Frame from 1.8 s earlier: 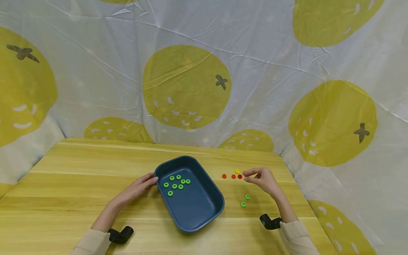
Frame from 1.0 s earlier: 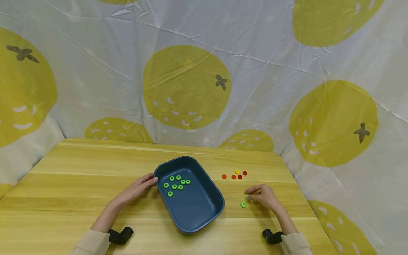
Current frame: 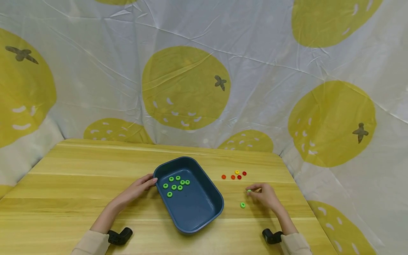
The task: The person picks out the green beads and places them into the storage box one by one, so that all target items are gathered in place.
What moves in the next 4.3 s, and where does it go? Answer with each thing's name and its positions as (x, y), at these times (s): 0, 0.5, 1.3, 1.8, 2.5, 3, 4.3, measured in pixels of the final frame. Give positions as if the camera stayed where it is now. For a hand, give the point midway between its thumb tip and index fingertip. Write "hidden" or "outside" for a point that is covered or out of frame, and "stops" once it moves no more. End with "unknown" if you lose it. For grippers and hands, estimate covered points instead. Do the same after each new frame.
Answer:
green ring bead: (249, 191) (243, 177) (217, 158) (201, 160) (178, 176) (177, 182) (178, 182)
right hand: (243, 192) (237, 179) (211, 161) (195, 162) (173, 176) (171, 182) (178, 164)

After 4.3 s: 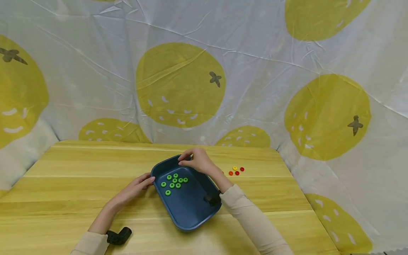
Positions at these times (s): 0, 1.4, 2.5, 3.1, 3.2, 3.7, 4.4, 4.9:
green ring bead: (241, 200) (241, 200) (241, 200) (241, 200) (241, 200) (241, 201) (245, 188) (240, 169)
right hand: (174, 163) (227, 157) (239, 190) (237, 199) (237, 200) (237, 203) (240, 191) (235, 171)

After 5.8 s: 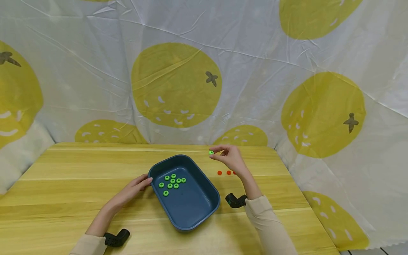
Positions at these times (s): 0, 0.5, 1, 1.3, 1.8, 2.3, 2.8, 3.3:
green ring bead: (211, 152) (195, 156) (182, 167) (178, 175) (179, 183) stops
right hand: (205, 154) (189, 158) (176, 169) (173, 177) (173, 183) stops

